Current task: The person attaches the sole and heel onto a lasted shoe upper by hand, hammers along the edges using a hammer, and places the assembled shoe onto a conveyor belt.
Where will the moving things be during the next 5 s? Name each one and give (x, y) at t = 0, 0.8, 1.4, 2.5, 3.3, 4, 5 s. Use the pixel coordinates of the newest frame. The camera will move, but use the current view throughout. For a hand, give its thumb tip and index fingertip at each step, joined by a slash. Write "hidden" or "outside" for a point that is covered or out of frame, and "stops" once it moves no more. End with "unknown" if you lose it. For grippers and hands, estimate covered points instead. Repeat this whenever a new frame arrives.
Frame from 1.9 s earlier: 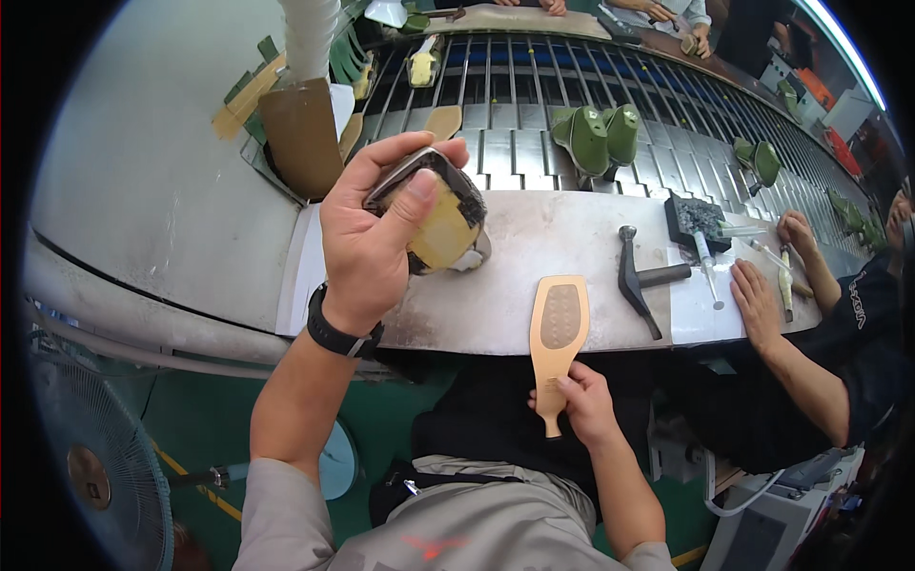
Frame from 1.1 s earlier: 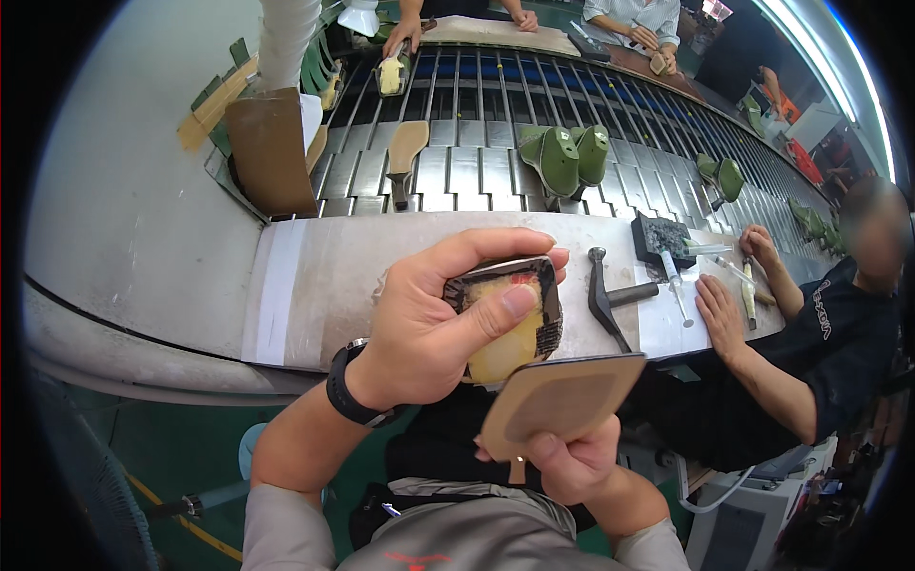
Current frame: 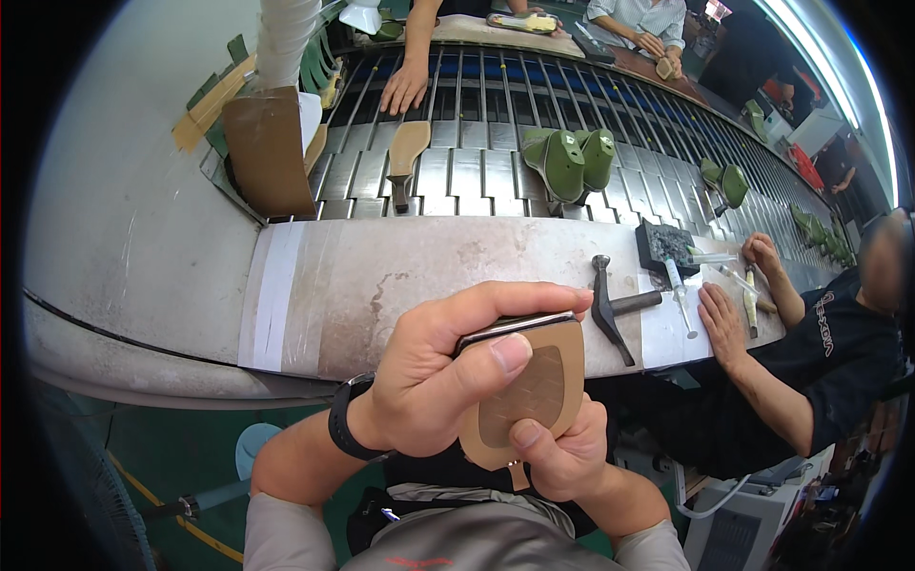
green shoe last with silver strap upper: (503, 327) (550, 292) (523, 320) (488, 343) (464, 351) (499, 284) (478, 319)
tan sole with silver heel: (526, 393) (547, 376) (582, 309) (490, 409) (419, 400) (471, 352) (503, 353)
left hand: (531, 367)/(561, 290) (531, 295)/(590, 266) (545, 192)/(590, 182) (443, 364)/(490, 318) (418, 324)/(412, 305) (456, 358)/(459, 321) (524, 273)/(534, 245)
right hand: (514, 420)/(488, 411) (549, 394)/(518, 379) (593, 290)/(553, 292) (505, 420)/(533, 440) (449, 418)/(478, 418) (494, 358)/(501, 347) (552, 317)/(566, 262)

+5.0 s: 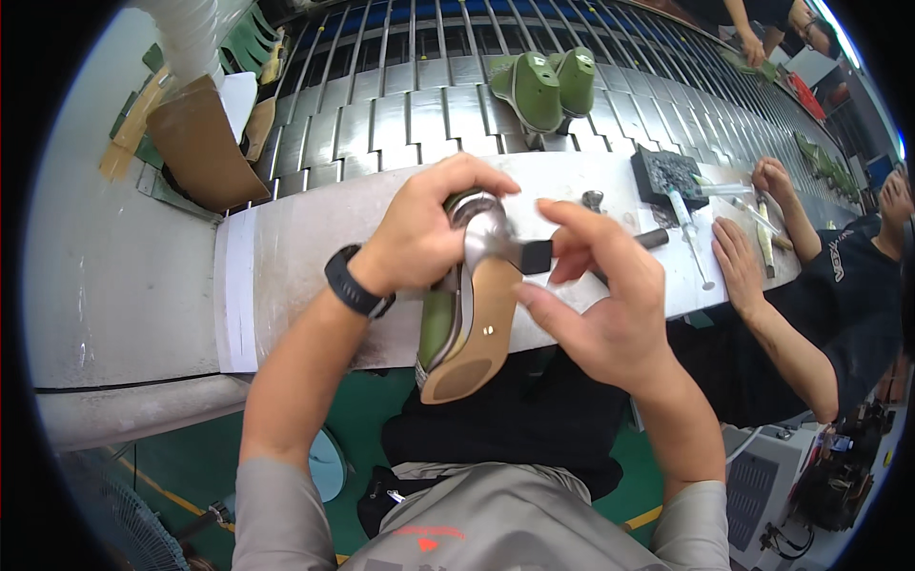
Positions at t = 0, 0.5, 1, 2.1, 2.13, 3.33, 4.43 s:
green shoe last with silver strap upper: (449, 285) (416, 289) (415, 291) (456, 280) (456, 280) (431, 270) (435, 270)
tan sole with silver heel: (483, 323) (441, 323) (443, 322) (498, 299) (499, 299) (441, 309) (446, 316)
left hand: (497, 224)/(506, 188) (391, 183)/(476, 222) (400, 189)/(479, 222) (495, 155)/(496, 165) (495, 155)/(496, 165) (456, 339)/(426, 270) (464, 346)/(435, 287)
right hand: (534, 278)/(542, 210) (459, 294)/(449, 264) (461, 288)/(449, 256) (461, 230)/(479, 204) (464, 228)/(480, 203) (461, 304)/(452, 245) (469, 307)/(461, 252)

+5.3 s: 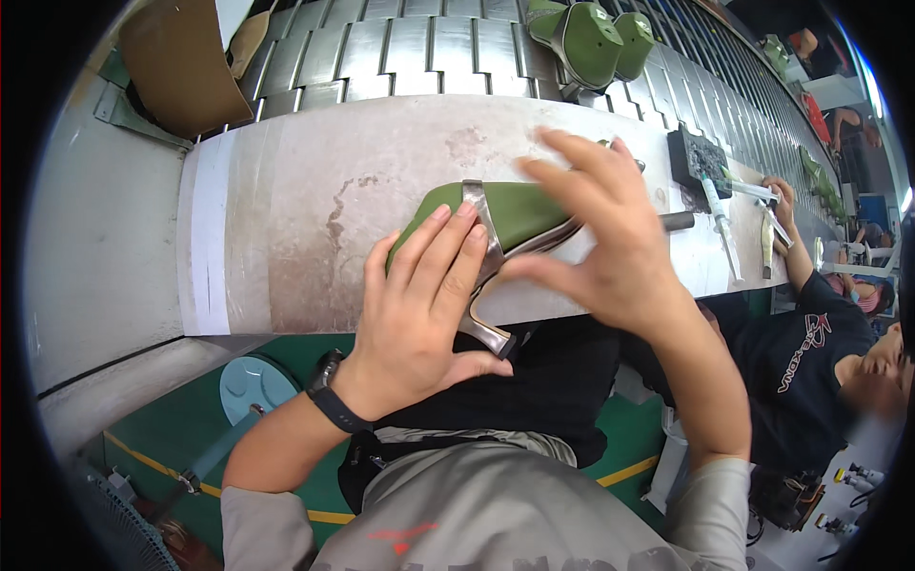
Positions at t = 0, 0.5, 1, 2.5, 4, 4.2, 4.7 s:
green shoe last with silver strap upper: (489, 223) (513, 220) (541, 218) (534, 230) (555, 223) (551, 220) (540, 100)
tan sole with silver heel: (493, 288) (539, 252) (560, 242) (556, 256) (565, 251) (561, 251) (604, 134)
black cobbler's hammer: (672, 223) (636, 226) (703, 242) (611, 337) (680, 236) (684, 176) (664, 220)
left hand: (503, 345)/(482, 224) (522, 266)/(522, 175) (542, 260)/(565, 142) (526, 278)/(531, 175) (561, 253)/(555, 159) (554, 255)/(555, 157) (626, 160)/outside
right hand: (539, 247)/(546, 163) (658, 237)/(641, 196) (670, 220)/(651, 196) (559, 328)/(584, 282) (692, 217)/(677, 208) (685, 145)/(665, 146) (631, 190)/(623, 179)

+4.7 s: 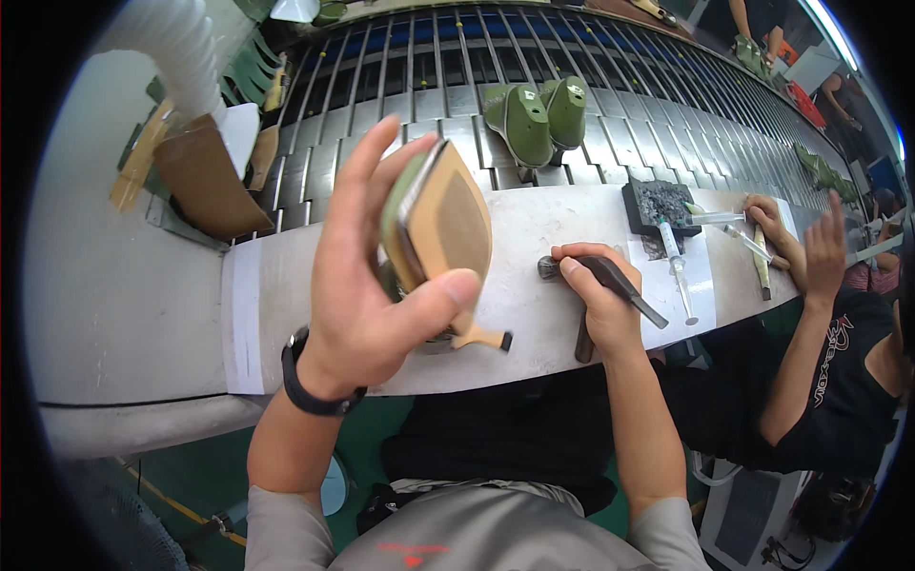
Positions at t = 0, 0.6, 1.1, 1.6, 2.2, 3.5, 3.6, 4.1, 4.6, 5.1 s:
green shoe last with silver strap upper: (400, 236) (460, 392) (398, 390) (418, 331) (414, 327) (430, 332) (430, 333) (422, 328) (418, 322) (410, 322)
tan sole with silver heel: (455, 243) (519, 361) (458, 419) (466, 346) (464, 330) (469, 319) (468, 318) (470, 348) (466, 335) (461, 334)
black cobbler's hammer: (602, 277) (648, 478) (547, 532) (544, 406) (519, 467) (514, 304) (511, 303) (503, 268) (500, 267) (538, 356)
left hand: (465, 260)/(400, 132) (554, 381)/(534, 267) (487, 465)/(441, 449) (490, 412)/(449, 391) (487, 411)/(458, 396) (482, 432)/(476, 424) (484, 433)/(477, 424) (481, 430)/(474, 419) (479, 418)/(471, 410) (469, 406)/(461, 399)
right hand: (569, 257)/(564, 248) (586, 528)/(602, 416) (516, 521)/(500, 493) (541, 407)/(521, 386) (482, 465)/(476, 434) (495, 319)/(485, 303) (493, 317)/(483, 300) (476, 298)/(471, 292) (469, 280)/(469, 277) (513, 372)/(500, 357)

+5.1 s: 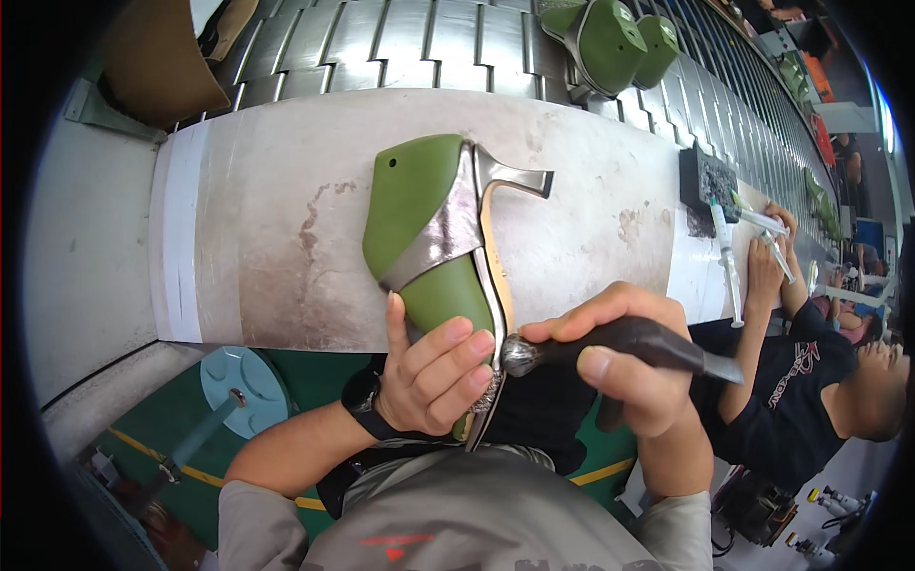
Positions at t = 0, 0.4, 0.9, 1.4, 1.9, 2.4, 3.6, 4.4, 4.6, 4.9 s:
green shoe last with silver strap upper: (433, 260) (425, 264) (432, 256) (354, 150) (493, 159) (520, 11) (510, 13) stops
tan sole with silver heel: (502, 285) (491, 284) (500, 273) (357, 222) (425, 193) (517, 68) (516, 78) stops
black cobbler's hammer: (622, 345) (595, 460) (691, 390) (580, 263) (633, 201) stops
left hand: (481, 371)/(483, 369) (493, 373)/(477, 362) (496, 363)/(481, 351) (249, 292)/(280, 215) (345, 254)/(330, 244) (406, 289)/(373, 315) (394, 274)/(375, 304) (207, 65)/(190, 40) (221, 61)/(213, 54) (225, 69)/(214, 72)
right hand: (581, 358)/(560, 332) (562, 479)/(573, 428) (641, 419)/(642, 353) (590, 329)/(593, 281) (607, 207)/(533, 154) (524, 67)/(561, 41) (611, 205)/(625, 174) (591, 266)/(602, 228) (593, 263)/(605, 233) (595, 239)/(607, 219)

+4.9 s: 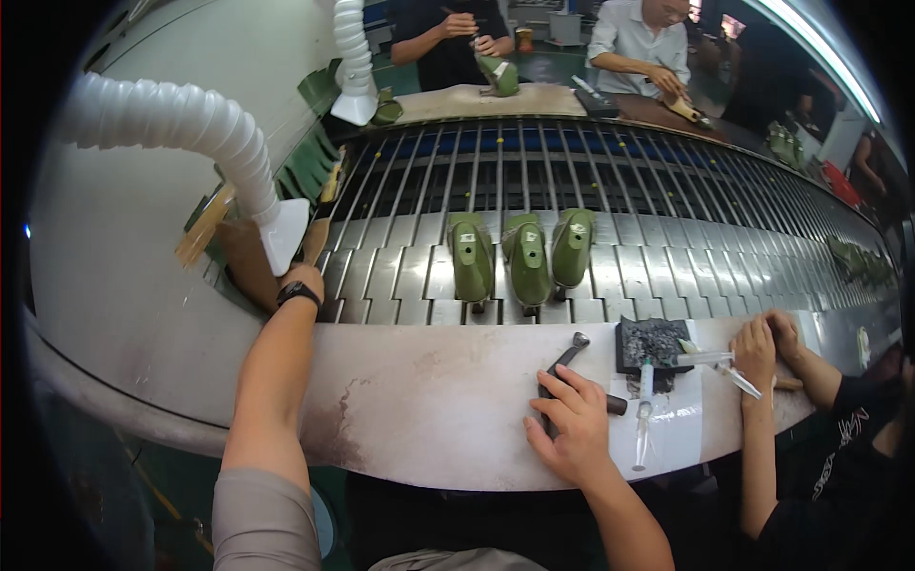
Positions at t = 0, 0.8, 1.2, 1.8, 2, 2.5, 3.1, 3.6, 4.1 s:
tan sole with silver heel: (315, 243) (415, 371) (446, 358) (467, 416) (461, 426) (445, 363) (466, 388) (468, 386) (470, 376)
green shoe last with silver strap upper: (333, 180) (333, 180) (333, 180) (337, 169) (337, 169) (367, 187) (383, 397) stops
left hand: (311, 275)/(304, 274) (418, 388)/(409, 387) (403, 284)/(396, 259) (350, 185)/(313, 182) (341, 184)/(309, 183) (365, 217)/(325, 211) (374, 429)/(314, 385) (338, 452)/(304, 430) outside
right hand: (533, 417)/(539, 401) (438, 437)/(453, 378) (462, 424)/(471, 395) (454, 512)/(451, 482) (462, 527)/(450, 493) (445, 449)/(450, 426) (479, 433)/(507, 379) (477, 426)/(510, 385) (473, 432)/(506, 391)

